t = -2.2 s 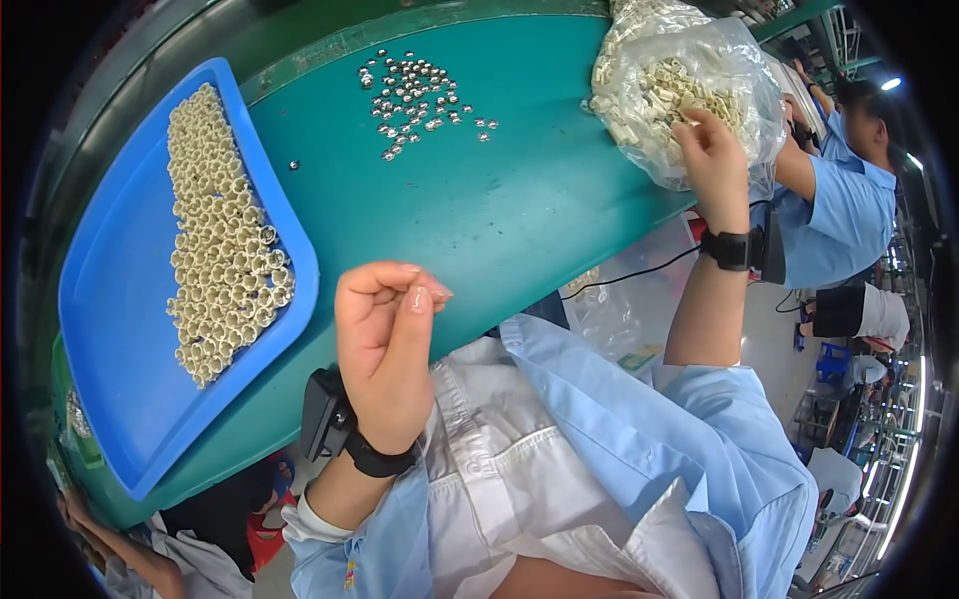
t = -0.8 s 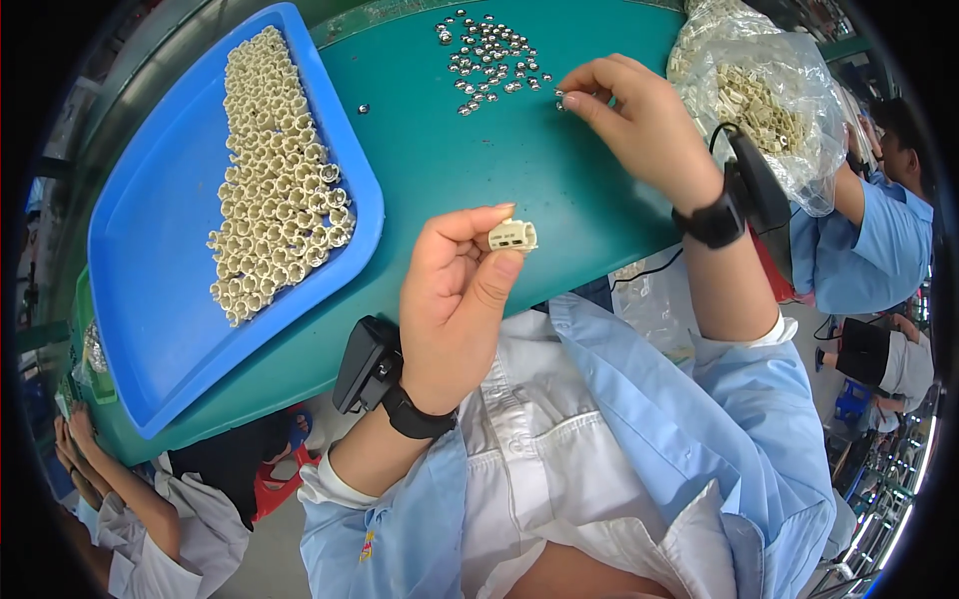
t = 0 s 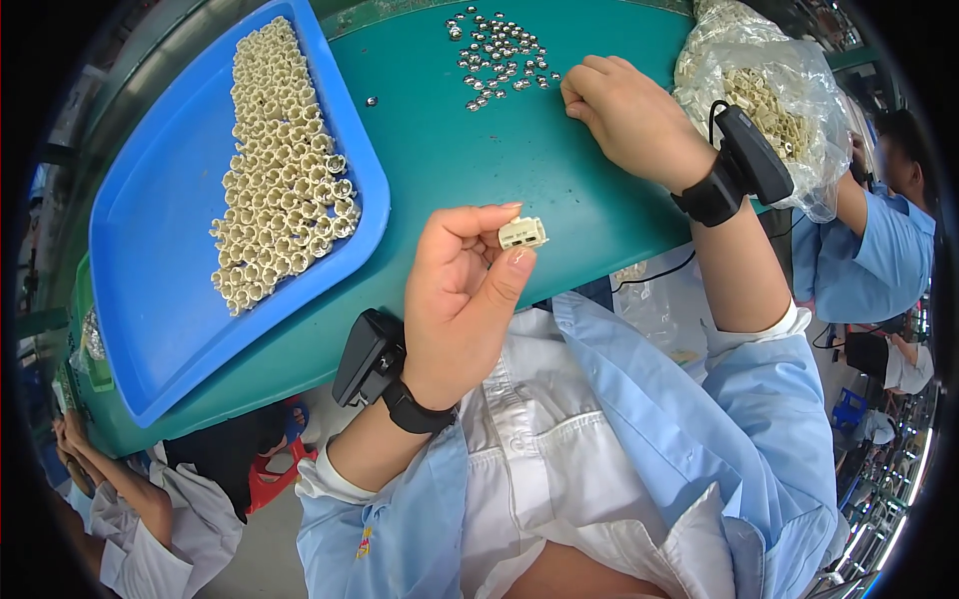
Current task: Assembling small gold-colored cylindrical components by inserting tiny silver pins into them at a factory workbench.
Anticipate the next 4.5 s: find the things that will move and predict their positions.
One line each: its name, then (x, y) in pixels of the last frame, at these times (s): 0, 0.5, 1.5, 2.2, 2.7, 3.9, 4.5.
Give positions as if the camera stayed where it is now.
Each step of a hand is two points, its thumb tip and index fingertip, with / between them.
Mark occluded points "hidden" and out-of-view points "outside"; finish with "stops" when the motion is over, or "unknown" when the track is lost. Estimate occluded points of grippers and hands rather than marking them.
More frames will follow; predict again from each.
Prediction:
cream cylindrical plastic housing: (523, 234) (519, 231) (512, 224) (499, 214) (497, 216) (501, 225) (492, 227)
tiny round silver pin: hidden (579, 93) (584, 63) (569, 149) (528, 190) hidden hidden
right hand: (581, 105)/(586, 101) (583, 85)/(583, 77) (593, 56)/(582, 54) (579, 139)/(551, 133) (539, 189)/(523, 183) (529, 216)/(533, 206) (512, 251)/(503, 216)

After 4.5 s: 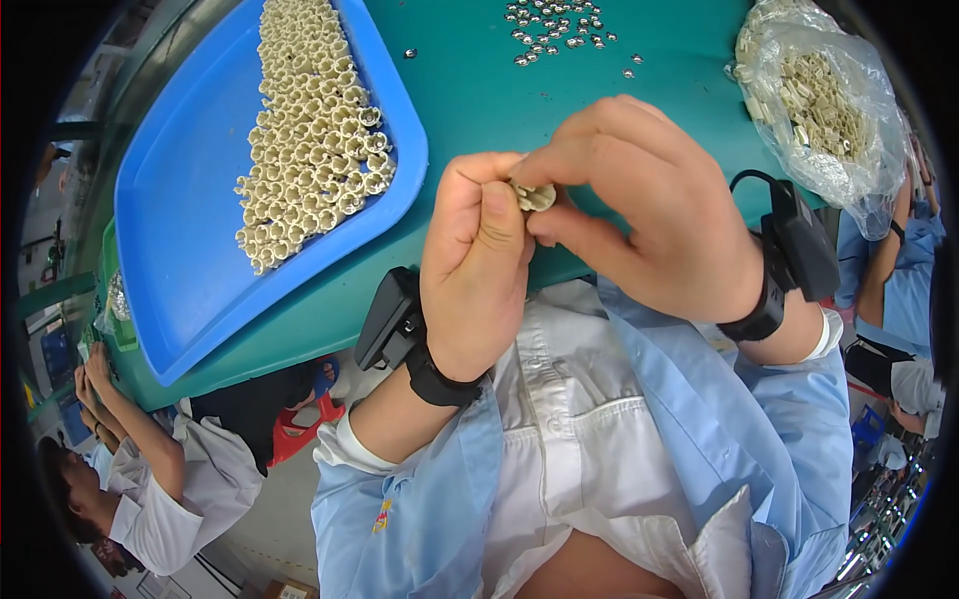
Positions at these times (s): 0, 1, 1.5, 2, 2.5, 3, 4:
cream cylindrical plastic housing: (533, 195) (246, 144) hidden hidden hidden hidden hidden
cream cylindrical plastic housing: hidden hidden hidden hidden (690, 168) (542, 198) (569, 205)
left hand: (491, 182)/(530, 160) (598, 201)/(599, 171) (559, 211)/(554, 172) (533, 212)/(529, 176) (559, 219)/(552, 178) (532, 211)/(526, 173) (561, 218)/(556, 182)
right hand: (554, 222)/(546, 184) (251, 147)/(251, 144) (638, 37)/(621, 10) (780, 101)/(788, 94) (717, 175)/(708, 142) (627, 100)/(621, 79) (648, 64)/(646, 56)

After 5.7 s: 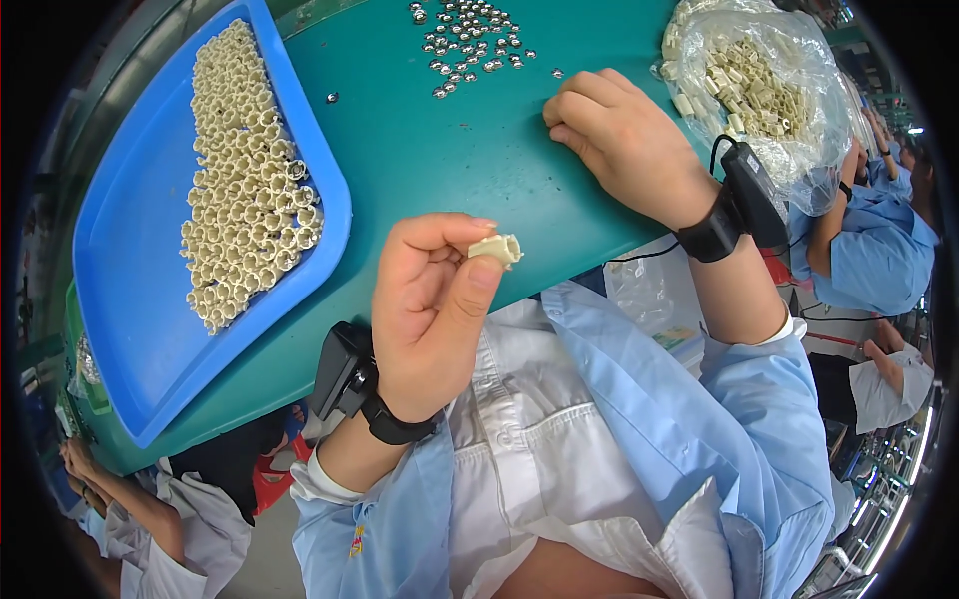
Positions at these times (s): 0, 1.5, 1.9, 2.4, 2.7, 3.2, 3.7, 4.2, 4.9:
cream cylindrical plastic housing: hidden hidden (494, 250) (489, 247) (485, 243) (480, 235) (480, 230) (474, 235) (457, 242)
tiny round silver pin: hidden (579, 184) (572, 208) (578, 267) (524, 208) (496, 191) (517, 185) (491, 232) hidden
right hand: (570, 132)/(568, 119) (602, 263)/(591, 192) (594, 277)/(587, 207) (594, 287)/(590, 265) (559, 236)/(529, 201) (510, 177)/(481, 159) (523, 175)/(507, 164) (501, 232)/(493, 217) (477, 254)/(473, 230)

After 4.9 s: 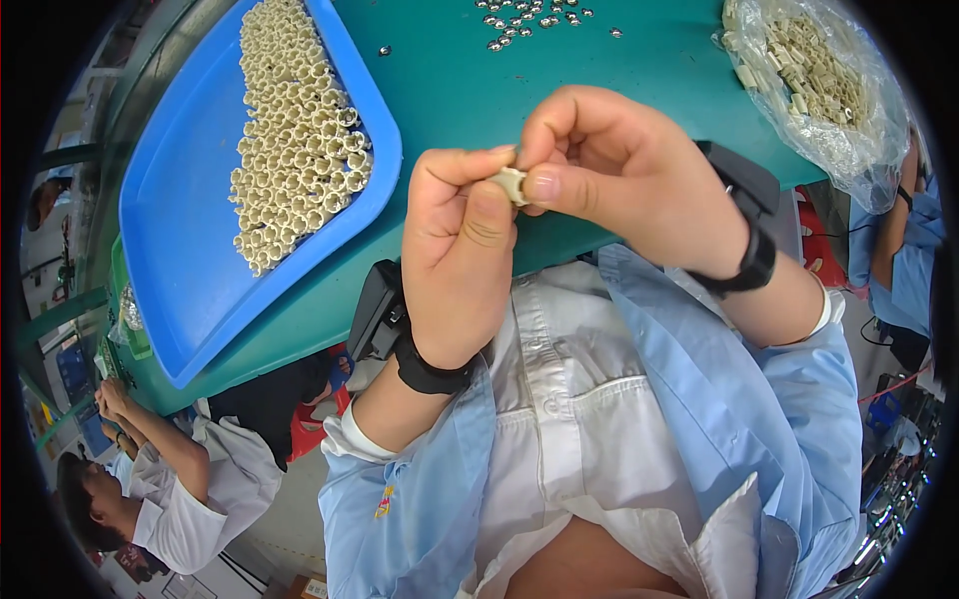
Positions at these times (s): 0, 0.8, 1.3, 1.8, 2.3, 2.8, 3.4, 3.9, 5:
cream cylindrical plastic housing: (509, 186) (433, 62) (225, 148) (222, 172) hidden hidden hidden hidden hidden
cream cylindrical plastic housing: hidden hidden hidden hidden hidden hidden (688, 84) (506, 182) (512, 192)
left hand: (490, 199)/(504, 162) (494, 175)/(495, 132) (566, 181)/(564, 139) (585, 193)/(589, 159) (551, 215)/(551, 182) (518, 207)/(518, 185) (528, 197)/(523, 165) (512, 197)/(484, 156) (516, 203)/(488, 168)
right hand: (530, 197)/(527, 175) (457, 95)/(425, 59) (234, 133)/(222, 131) (225, 122)/(222, 115) (807, 84)/(802, 65) (770, 74)/(777, 63) (710, 101)/(704, 68) (530, 151)/(529, 120) (516, 26)/(524, 20)

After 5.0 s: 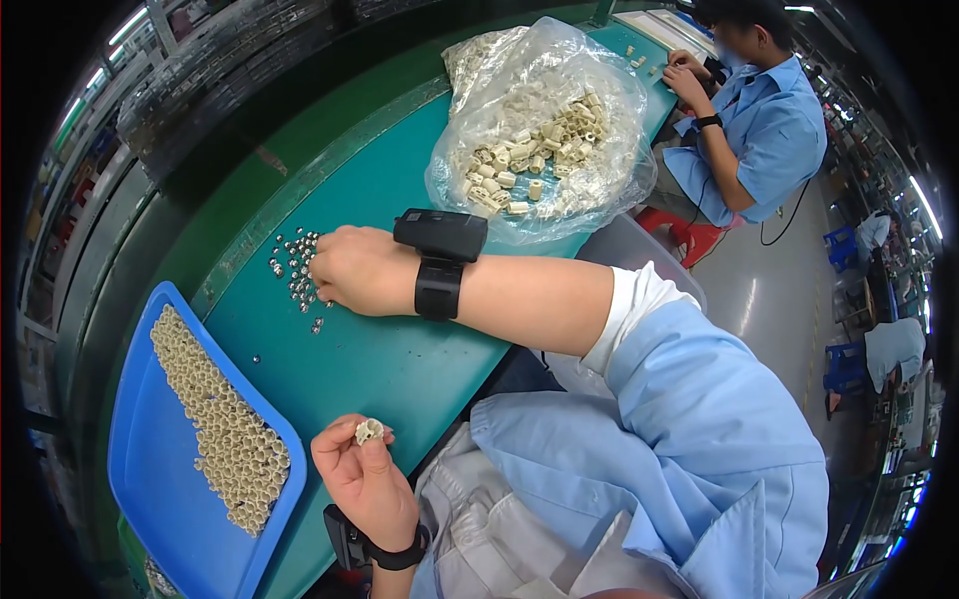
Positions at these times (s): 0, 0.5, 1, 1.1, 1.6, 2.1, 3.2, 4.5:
cream cylindrical plastic housing: (370, 433) (371, 434) (371, 436) (372, 436) (361, 435) (319, 424) (337, 404) (359, 421)
tiny round silver pin: hidden hidden hidden hidden (309, 268) (300, 272) (333, 379) hidden
right hand: (326, 294)/(329, 283) (324, 292)/(328, 285) (333, 285)/(334, 278) (326, 277)/(326, 271) (321, 263)/(314, 263) (315, 266)/(303, 260) (337, 370)/(324, 367) (369, 411)/(364, 398)

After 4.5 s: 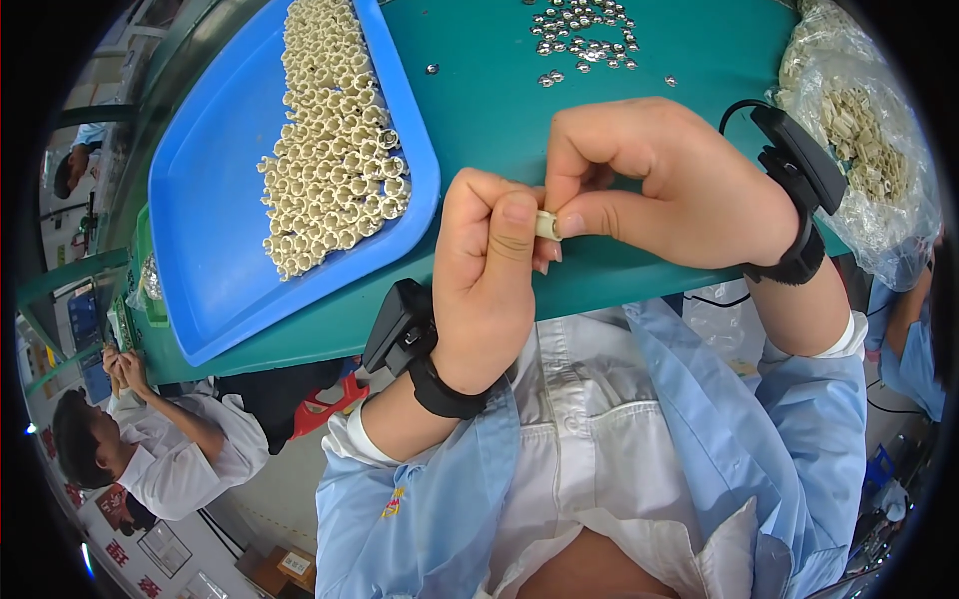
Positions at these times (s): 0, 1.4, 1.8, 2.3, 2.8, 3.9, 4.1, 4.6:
cream cylindrical plastic housing: (547, 226) (280, 112) (294, 130) hidden hidden hidden hidden hidden
cream cylindrical plastic housing: hidden hidden hidden hidden hidden (831, 106) (773, 151) (569, 207)
left hand: (515, 196)/(530, 213) (591, 219)/(580, 180) (617, 232)/(618, 213) (586, 215)/(580, 190) (567, 235)/(562, 211) (589, 241)/(588, 216) (610, 239)/(606, 207) (590, 238)/(570, 188)
right hand: (570, 224)/(580, 204) (293, 100)/(289, 84) (287, 124)/(280, 122) (375, 12)/outside (826, 128)/(833, 118) (833, 107)/(824, 89) (775, 162)/(775, 95) (584, 210)/(574, 164)

